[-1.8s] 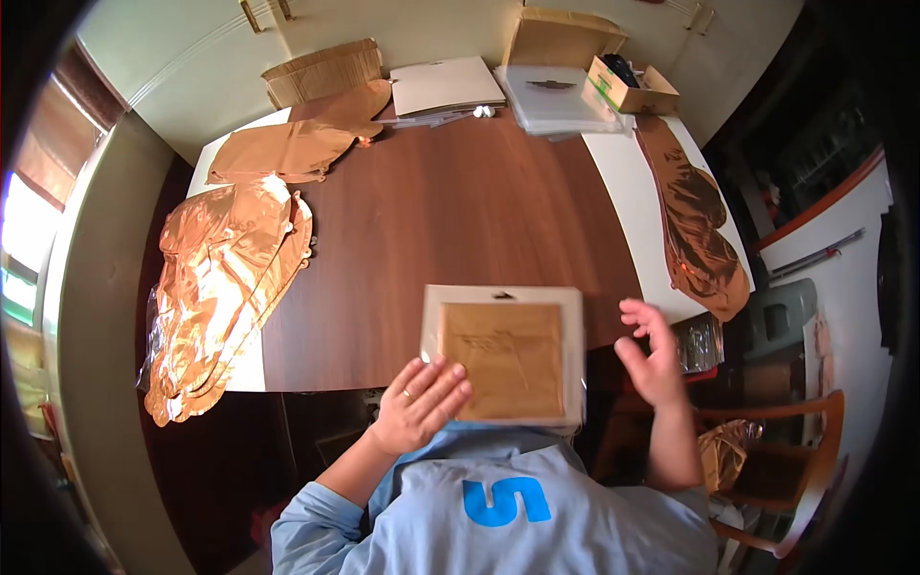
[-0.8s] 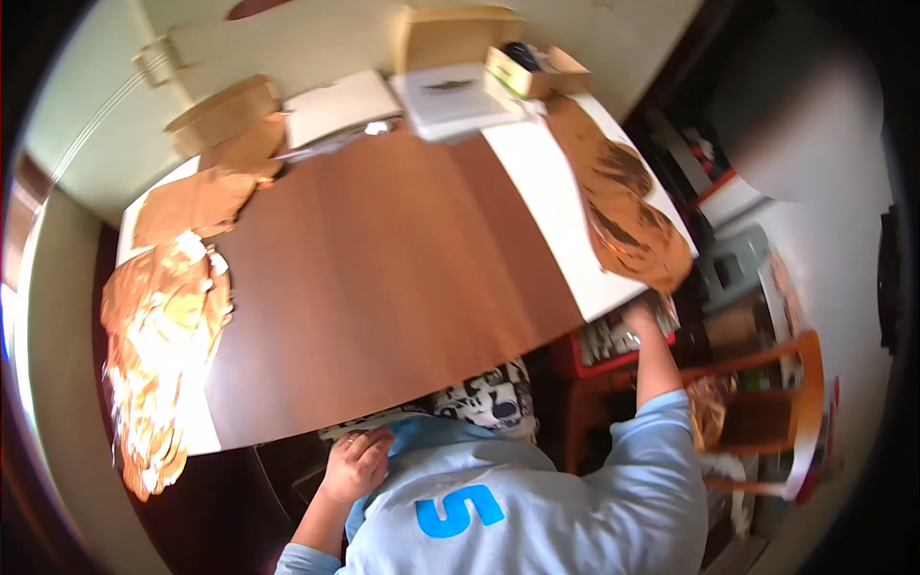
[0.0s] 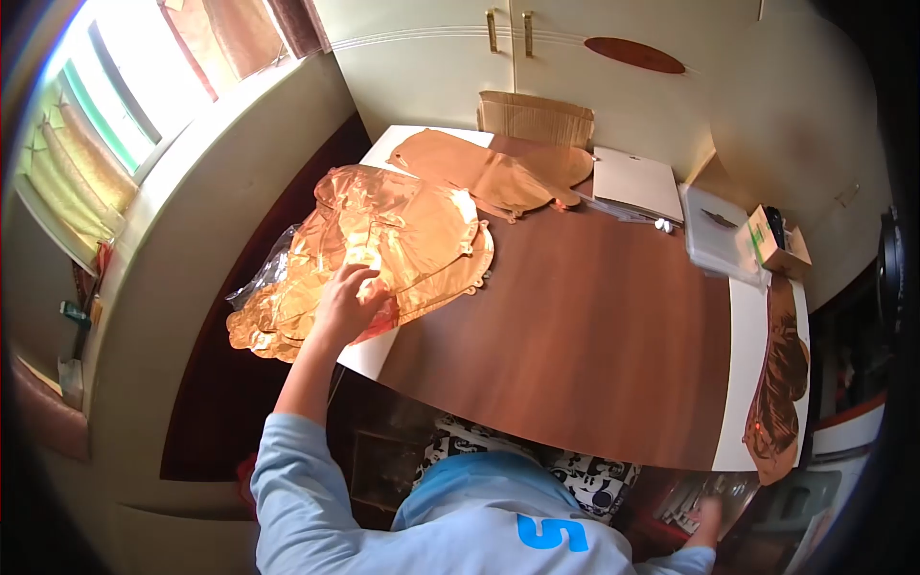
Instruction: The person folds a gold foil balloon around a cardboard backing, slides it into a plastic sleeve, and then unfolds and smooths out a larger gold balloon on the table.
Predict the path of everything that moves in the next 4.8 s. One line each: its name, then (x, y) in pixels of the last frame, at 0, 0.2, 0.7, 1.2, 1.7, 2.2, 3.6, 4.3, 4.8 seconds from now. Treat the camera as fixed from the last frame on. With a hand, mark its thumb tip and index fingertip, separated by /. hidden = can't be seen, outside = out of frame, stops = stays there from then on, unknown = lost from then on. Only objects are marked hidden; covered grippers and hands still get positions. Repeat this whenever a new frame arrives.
gold foil letter A balloon: (377, 252) (377, 253) (471, 289) (594, 347) (619, 350) (542, 344) stops
rose gold foil letter balloon: (778, 385) (778, 385) (778, 385) (778, 385) (786, 389) (779, 392) hidden (682, 321) (623, 361)
left hand: (384, 293)/(375, 278) (381, 283)/(375, 277) (530, 337)/(523, 335) (573, 380)/(582, 331) (621, 334)/(629, 297) (704, 332)/(715, 316) (767, 360)/(772, 315) (574, 327)/(581, 293) (554, 365)/(563, 323)
right hand: (701, 495)/(698, 503) (680, 510)/(684, 515) (568, 296)/(561, 314) (662, 331)/(679, 288) (768, 318)/(767, 318) (778, 321)/(781, 331) unknown

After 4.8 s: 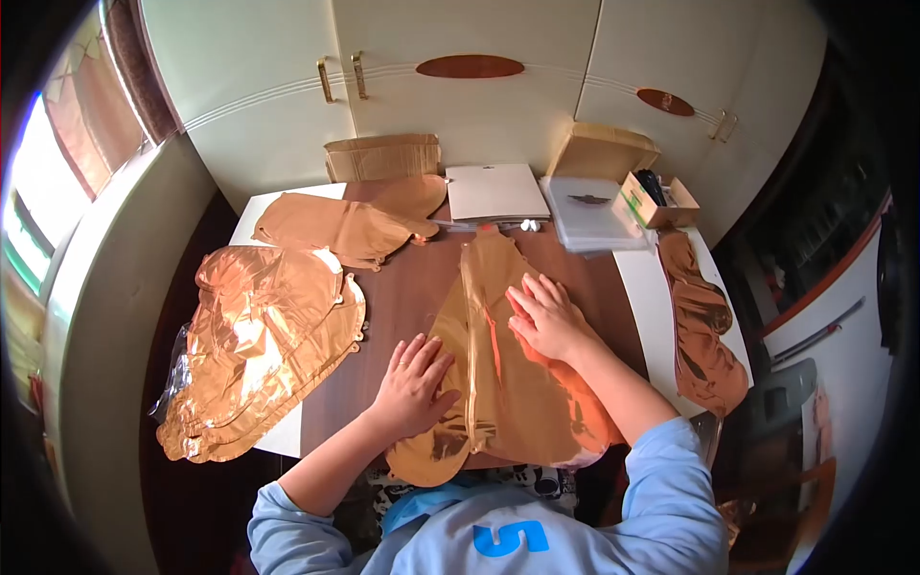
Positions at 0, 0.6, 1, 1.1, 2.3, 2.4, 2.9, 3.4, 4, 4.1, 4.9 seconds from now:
gold foil letter balloon with lobes: (352, 226) (352, 226) (345, 222) (345, 220) (345, 221) (345, 224) (347, 220) (361, 187) (281, 123) (384, 168) (530, 357)
left hand: (455, 396)/(449, 354) (428, 239)/(432, 231) (421, 229)/(424, 226) (425, 233)/(431, 228) (424, 239)/(429, 231) (423, 239)/(428, 229) (408, 208)/(401, 199) (363, 169)/(365, 172) (308, 118)/(313, 114) (403, 187)/(416, 172) (481, 440)/(484, 401)
right hand: (512, 322)/(513, 291) (515, 319)/(516, 293) (471, 248)/(468, 243) (455, 237)/(453, 234) (436, 230)/(438, 231) (437, 230)/(437, 229) (427, 236)/(429, 233) (415, 242)/(414, 231) (400, 178)/(428, 109) (422, 185)/(421, 130) (567, 432)/(561, 423)

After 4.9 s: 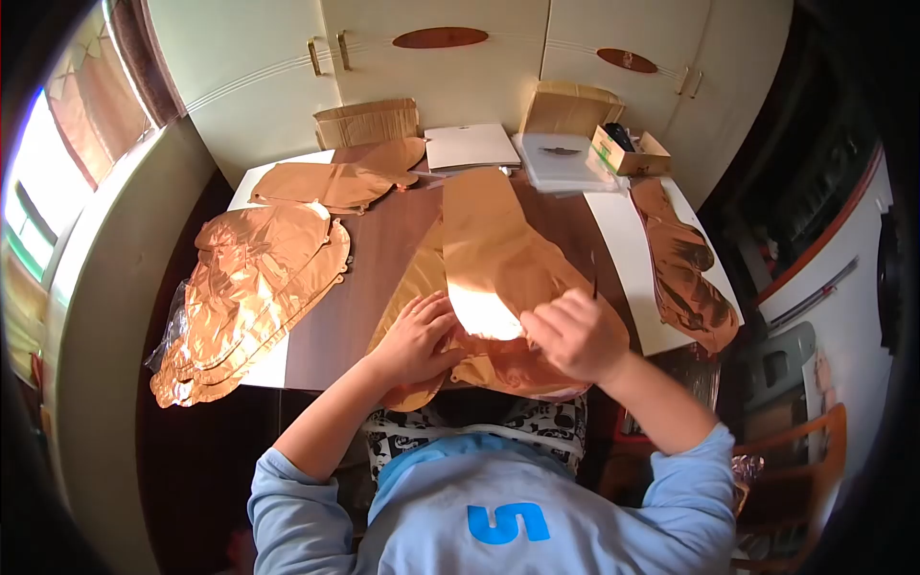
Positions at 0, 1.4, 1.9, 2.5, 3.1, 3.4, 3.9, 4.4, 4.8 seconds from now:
gold foil letter balloon with lobes: (503, 273) (495, 304) (507, 305) (507, 297) (506, 292) (503, 292) (500, 290) (503, 294) (507, 301)
left hand: (460, 356)/(461, 316) (458, 348)/(458, 314) (465, 345)/(465, 309) (481, 320)/(480, 285) (487, 320)/(487, 279) (486, 316)/(488, 275) (489, 317)/(489, 275) (489, 304)/(486, 260) (494, 311)/(499, 270)
right hand: (541, 331)/(532, 318) (524, 404)/(525, 399) (595, 395)/(579, 404) (583, 375)/(577, 380) (543, 252)/(558, 235) (535, 247)/(550, 246) (528, 262)/(516, 242) (519, 275)/(508, 238) (518, 278)/(508, 240)

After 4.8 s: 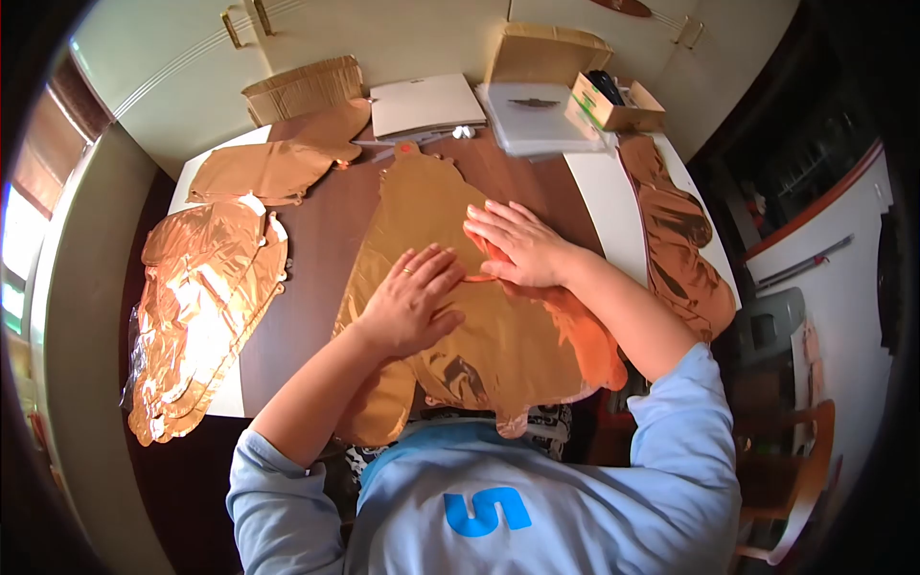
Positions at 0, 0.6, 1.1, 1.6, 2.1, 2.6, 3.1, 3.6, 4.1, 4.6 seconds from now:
gold foil letter balloon with lobes: (471, 302) (479, 315) (483, 323) (481, 322) (482, 326) (480, 323) (479, 314) (480, 311) (478, 319) (484, 311)
left hand: (456, 318)/(459, 268) (463, 328)/(460, 266) (458, 332)/(458, 270) (461, 336)/(462, 273) (462, 338)/(464, 273) (468, 327)/(467, 262) (470, 327)/(465, 263) (469, 327)/(465, 262) (495, 312)/(472, 246) (495, 321)/(472, 255)
right hand: (485, 270)/(472, 223) (581, 392)/(574, 404) (571, 385)/(563, 386) (571, 376)/(570, 376) (576, 370)/(577, 367) (546, 383)/(556, 372) (546, 346)/(546, 320) (515, 358)/(517, 314) (509, 364)/(514, 314) (525, 397)/(524, 349)

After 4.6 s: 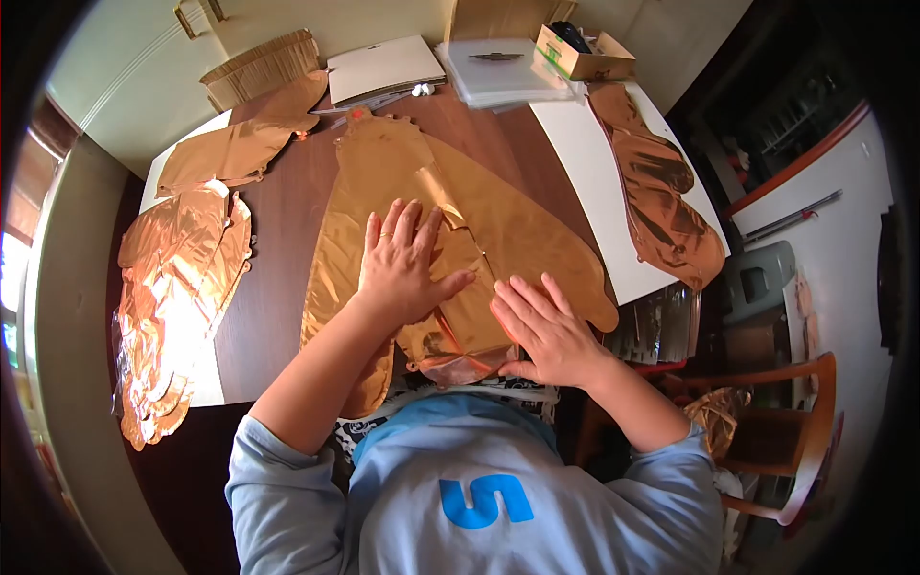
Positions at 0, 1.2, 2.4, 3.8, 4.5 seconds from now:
gold foil letter A balloon: (510, 247) (489, 236) (430, 270) (400, 269) (411, 262)
gold foil letter balloon with lobes: (453, 266) (429, 230) (388, 173) (381, 175) (394, 166)
left hand: (465, 276)/(436, 208) (469, 281)/(434, 210) (420, 267)/(426, 217) (349, 323)/(345, 294) (369, 268)/(370, 239)
right hand: (505, 355)/(499, 303) (574, 268)/(585, 262) (451, 233)/(451, 183) (464, 299)/(459, 237) (471, 298)/(468, 235)

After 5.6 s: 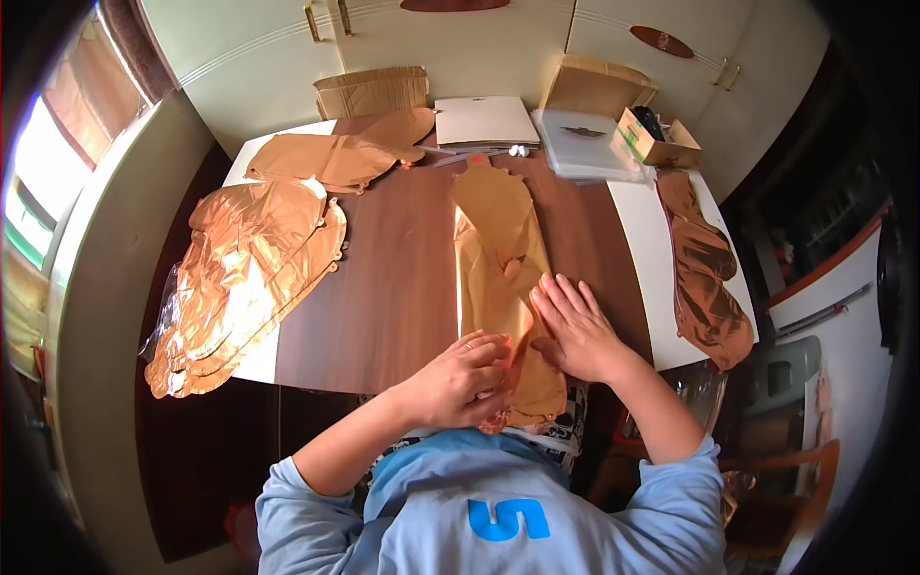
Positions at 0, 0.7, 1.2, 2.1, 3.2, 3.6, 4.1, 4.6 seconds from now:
gold foil letter A balloon: (500, 302) (503, 301) (501, 284) (502, 292) (500, 300) (497, 290) (497, 281) (502, 288)
gold foil letter balloon with lobes: (496, 218) (489, 213) (487, 203) (488, 208) (488, 209) (488, 199) (492, 195) (494, 187)
left hand: (508, 400)/(507, 384) (470, 334)/(473, 285) (452, 249)/(455, 227) (483, 315)/(468, 255) (481, 317)/(462, 257) (476, 285)/(463, 244) (472, 288)/(460, 227) (538, 262)/(541, 219)
right hand: (537, 344)/(538, 291) (549, 308)/(542, 275) (477, 369)/(469, 339) (524, 307)/(526, 268) stops

